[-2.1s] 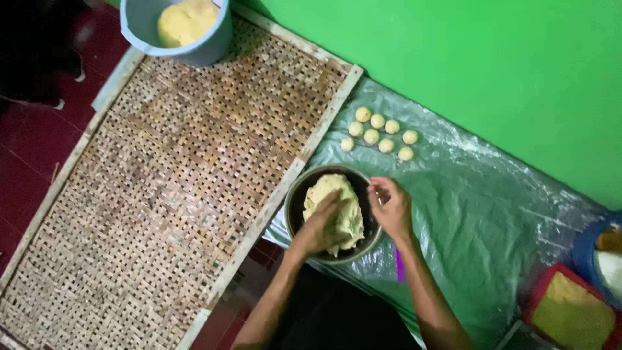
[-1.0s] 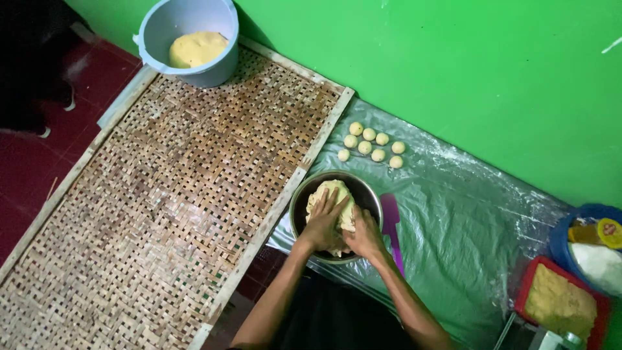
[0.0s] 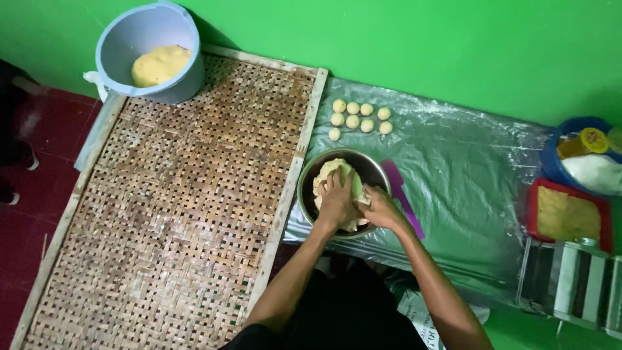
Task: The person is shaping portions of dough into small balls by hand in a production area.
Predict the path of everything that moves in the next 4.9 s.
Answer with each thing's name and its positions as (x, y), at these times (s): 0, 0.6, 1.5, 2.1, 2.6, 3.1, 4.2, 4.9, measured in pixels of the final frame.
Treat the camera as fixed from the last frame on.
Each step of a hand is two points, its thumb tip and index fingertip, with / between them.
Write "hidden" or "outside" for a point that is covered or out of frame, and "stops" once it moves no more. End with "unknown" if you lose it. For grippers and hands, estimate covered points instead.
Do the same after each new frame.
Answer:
small dough ball: hidden hidden hidden hidden (386, 231) (385, 216) (346, 192) (341, 205)
left hand: (359, 213)/(352, 174) (361, 214)/(368, 173) (357, 204)/(368, 162) (353, 204)/(367, 161) (365, 208)/(369, 167) (363, 213)/(363, 196) (361, 193)/(360, 173) (336, 180)/(344, 205)
right hand: (354, 204)/(362, 185) (361, 204)/(362, 189) (363, 197)/(365, 196) (367, 208)/(368, 212) (392, 222)/(384, 224) (371, 228)/(389, 209) (360, 212)/(361, 204) (364, 215)/(366, 204)

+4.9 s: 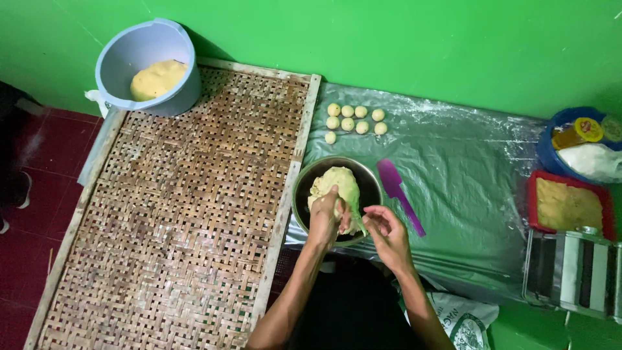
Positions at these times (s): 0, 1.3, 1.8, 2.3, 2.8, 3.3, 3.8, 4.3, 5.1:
small dough ball: (339, 210) hidden (375, 237) hidden hidden hidden hidden (353, 226) hidden
left hand: (334, 186)/(342, 210) (339, 206)/(358, 190) (353, 203)/(383, 196) (376, 201)/(396, 215) (339, 178)/(352, 219) (342, 192)/(391, 210) (346, 199)/(382, 203) (361, 206)/(378, 202) (343, 191)/(360, 224)
right hand: (363, 220)/(365, 209) (382, 208)/(372, 208) (378, 218)/(380, 238) (385, 220)/(374, 194) (390, 214)/(375, 194) (360, 215)/(358, 212) (369, 215)/(364, 247) (356, 216)/(348, 214) (391, 212)/(374, 201)

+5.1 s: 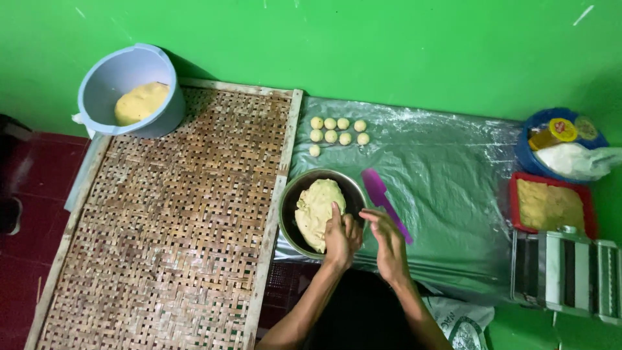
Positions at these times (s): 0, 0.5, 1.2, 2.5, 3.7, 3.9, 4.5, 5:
small dough ball: hidden hidden (349, 199) hidden (382, 188) (381, 188) (378, 190) (391, 188)
left hand: (329, 203)/(347, 235) (337, 195)/(376, 198) (333, 172)/(354, 168) (321, 172)/(349, 166) (380, 190)/(352, 146) (364, 162)/(347, 128) (367, 173)/(354, 140) (394, 205)/(375, 146)
right hand: (375, 223)/(359, 212) (353, 208)/(348, 201) (367, 177)/(366, 182) (354, 190)/(340, 174) (393, 158)/(359, 132) (379, 161)/(359, 141) (393, 169)/(369, 138) (417, 161)/(386, 122)

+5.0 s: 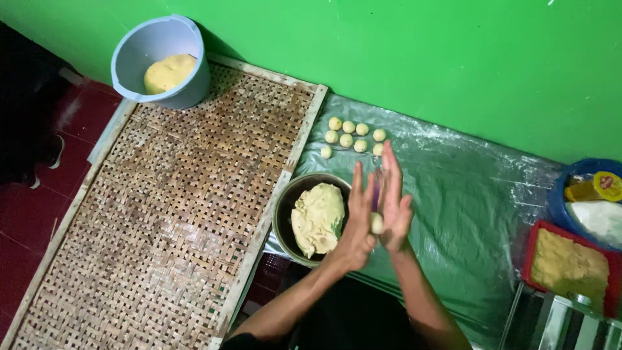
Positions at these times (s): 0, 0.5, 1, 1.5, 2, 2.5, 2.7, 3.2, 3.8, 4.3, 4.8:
small dough ball: (376, 223) (370, 220) (365, 217) (359, 225) (351, 226) (343, 218) (360, 218) (357, 218) (360, 227) (358, 229) (365, 232)
left hand: (371, 245)/(370, 171) (372, 246)/(380, 174) (337, 194)/(349, 147) (338, 187)/(344, 153) (331, 192)/(333, 157) (332, 192)/(325, 156) (356, 218)/(352, 176) (346, 213)/(350, 176) (351, 227)/(355, 176) (349, 229)/(353, 177) (369, 237)/(371, 183)
right hand: (411, 200)/(391, 146) (406, 204)/(399, 176) (383, 208)/(378, 171) (398, 196)/(390, 162) (365, 234)/(354, 181) (354, 213)/(341, 177) (383, 189)/(367, 156) (368, 188)/(360, 159) (371, 195)/(361, 167) (365, 217)/(362, 185) (404, 209)/(390, 163)

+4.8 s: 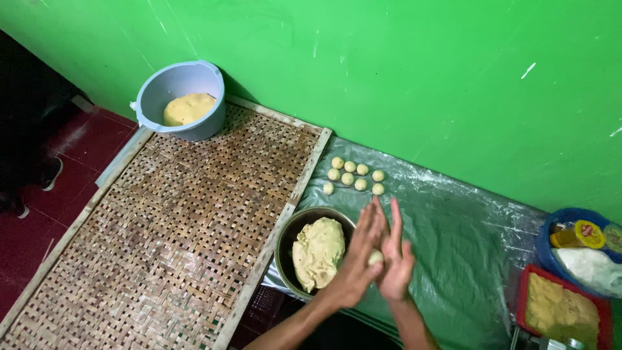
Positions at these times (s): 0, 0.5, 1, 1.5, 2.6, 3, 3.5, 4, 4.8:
small dough ball: (375, 259) (369, 256) (347, 238) (352, 193) (340, 192) stops
left hand: (379, 263)/(379, 214) (368, 246)/(361, 217) (319, 216)/(328, 208) (348, 276)/(336, 231) (332, 265)/(336, 247) (323, 252)/(325, 238) (310, 248)/(312, 226) (325, 264)/(330, 227) (330, 270)/(332, 230)
right hand: (410, 240)/(394, 197) (398, 240)/(384, 201) (338, 242)/(339, 233) (347, 197)/(346, 191) (348, 239)/(348, 230) (327, 272)/(331, 236) (315, 266)/(341, 236) (325, 264)/(341, 238) (333, 251)/(342, 240)

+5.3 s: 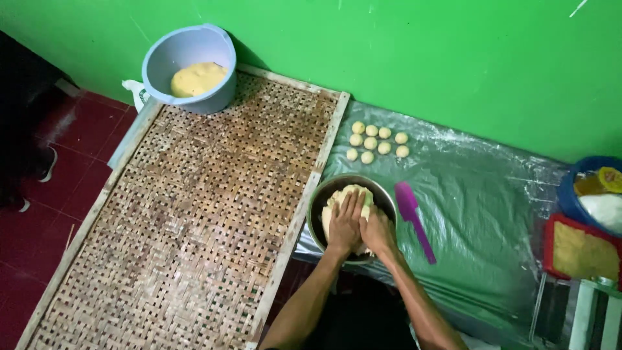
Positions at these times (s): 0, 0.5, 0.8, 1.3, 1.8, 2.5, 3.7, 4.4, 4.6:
small dough portion: hidden hidden hidden hidden (396, 229) (397, 231) hidden hidden (378, 234)
left hand: (358, 218)/(363, 191) (358, 221)/(366, 190) (359, 227)/(365, 192) (359, 235)/(365, 193) (354, 218)/(362, 191) (353, 230)/(371, 204) (376, 207)/(384, 210) (341, 196)/(351, 228) (358, 200)/(389, 210)
right hand: (360, 217)/(371, 207) (366, 222)/(370, 215) (368, 226)/(369, 227) (372, 236)/(371, 240) (398, 230)/(390, 215) (402, 213)/(387, 230) (366, 213)/(369, 197) (385, 224)/(377, 209) (362, 227)/(364, 205)

